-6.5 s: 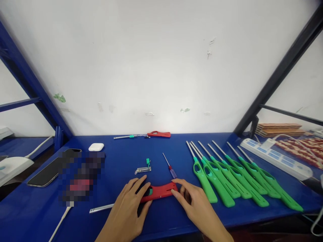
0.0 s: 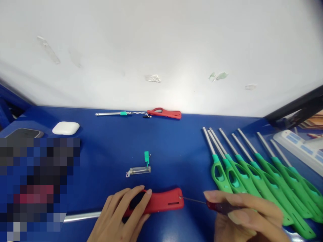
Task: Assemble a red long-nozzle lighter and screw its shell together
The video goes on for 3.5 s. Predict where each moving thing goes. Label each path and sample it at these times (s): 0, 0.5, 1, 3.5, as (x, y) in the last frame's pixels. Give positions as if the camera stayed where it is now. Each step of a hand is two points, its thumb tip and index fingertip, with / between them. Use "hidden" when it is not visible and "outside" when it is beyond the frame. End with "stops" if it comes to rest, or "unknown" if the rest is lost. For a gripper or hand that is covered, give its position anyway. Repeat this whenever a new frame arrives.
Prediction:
right hand: (221, 202)/(219, 218) (227, 207)/(224, 225) (219, 206)/(208, 207) unknown

